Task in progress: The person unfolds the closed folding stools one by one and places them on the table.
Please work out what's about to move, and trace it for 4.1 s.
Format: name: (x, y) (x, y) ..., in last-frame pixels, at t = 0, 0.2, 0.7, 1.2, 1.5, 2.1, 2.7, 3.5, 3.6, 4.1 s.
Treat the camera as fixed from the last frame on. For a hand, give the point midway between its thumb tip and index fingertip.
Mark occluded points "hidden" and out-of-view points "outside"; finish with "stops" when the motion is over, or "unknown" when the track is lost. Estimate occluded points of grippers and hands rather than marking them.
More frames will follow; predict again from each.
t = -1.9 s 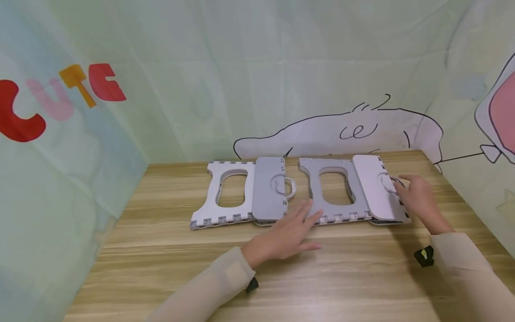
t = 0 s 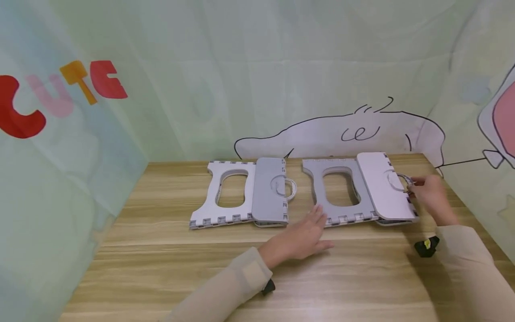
grey and white folding stool: (358, 190) (359, 188) (359, 186) (361, 183) (361, 182) (361, 177) (358, 173) (349, 168) (347, 167) (339, 163)
right hand: (398, 184) (400, 182) (401, 174) (404, 169) (406, 166) (403, 155) (398, 146) (381, 131) (378, 129) (364, 122)

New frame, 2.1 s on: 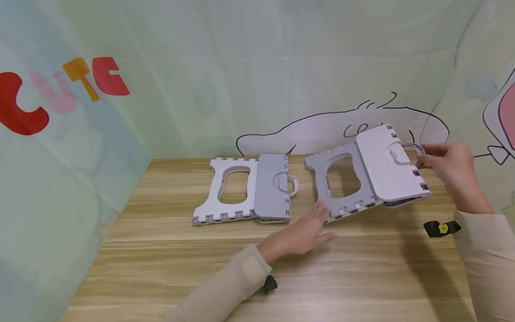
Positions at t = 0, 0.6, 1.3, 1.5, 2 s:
grey and white folding stool: (364, 174) (361, 170) (352, 164) (350, 163) (342, 160)
right hand: (406, 151) (402, 142) (385, 127) (381, 126) (367, 118)

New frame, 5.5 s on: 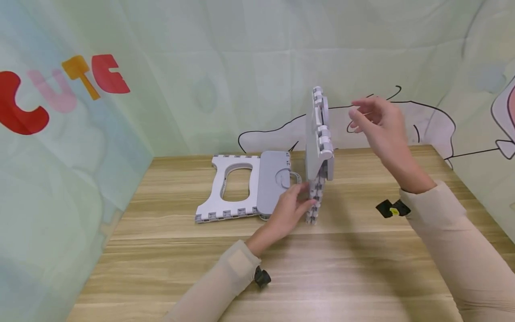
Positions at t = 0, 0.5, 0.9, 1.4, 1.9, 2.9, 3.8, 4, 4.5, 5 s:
grey and white folding stool: hidden (318, 154) (319, 154) (318, 153) (317, 154) (325, 155) (332, 157) (333, 157) (336, 158) (339, 159)

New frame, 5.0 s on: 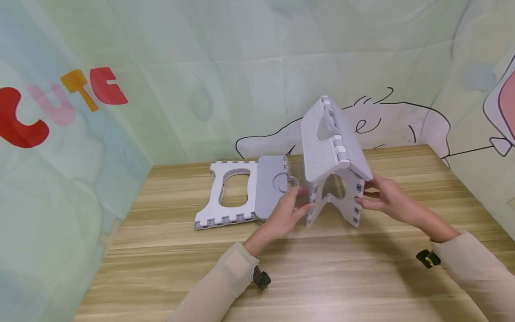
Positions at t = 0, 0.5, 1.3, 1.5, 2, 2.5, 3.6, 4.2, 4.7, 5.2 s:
left hand: (302, 197) (302, 197) (302, 197) (302, 196) (302, 197) (304, 197) (290, 158) (317, 144) stops
right hand: (344, 187) (347, 187) (352, 187) (353, 187) (355, 188) (356, 189) (383, 151) (350, 134) (343, 135) (342, 136)

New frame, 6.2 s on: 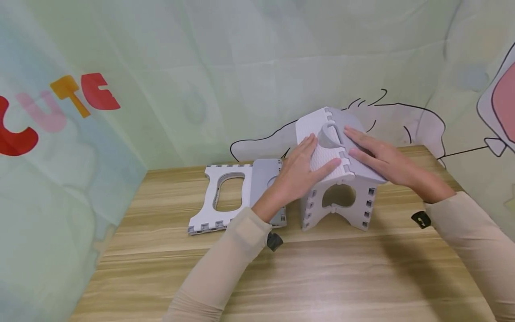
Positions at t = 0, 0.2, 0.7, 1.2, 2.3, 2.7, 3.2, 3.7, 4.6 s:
left hand: (315, 147) (316, 148) (317, 149) (319, 150) (320, 150) (320, 149) (299, 145) (274, 160) (236, 187)

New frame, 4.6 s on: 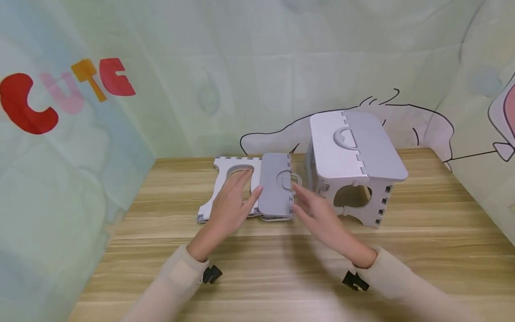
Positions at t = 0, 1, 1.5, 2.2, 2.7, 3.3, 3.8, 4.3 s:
white and grey folding stool: (252, 188) (252, 188) (252, 187) (252, 187) (251, 186) (251, 184) (249, 180) (246, 175)
left hand: (248, 178) (225, 194) (220, 198) (216, 201) (216, 202) (214, 201) (211, 200) (207, 198)
right hand: (282, 193) (284, 187) (283, 188) (282, 187) (283, 185) (284, 181) (282, 173) (278, 166)

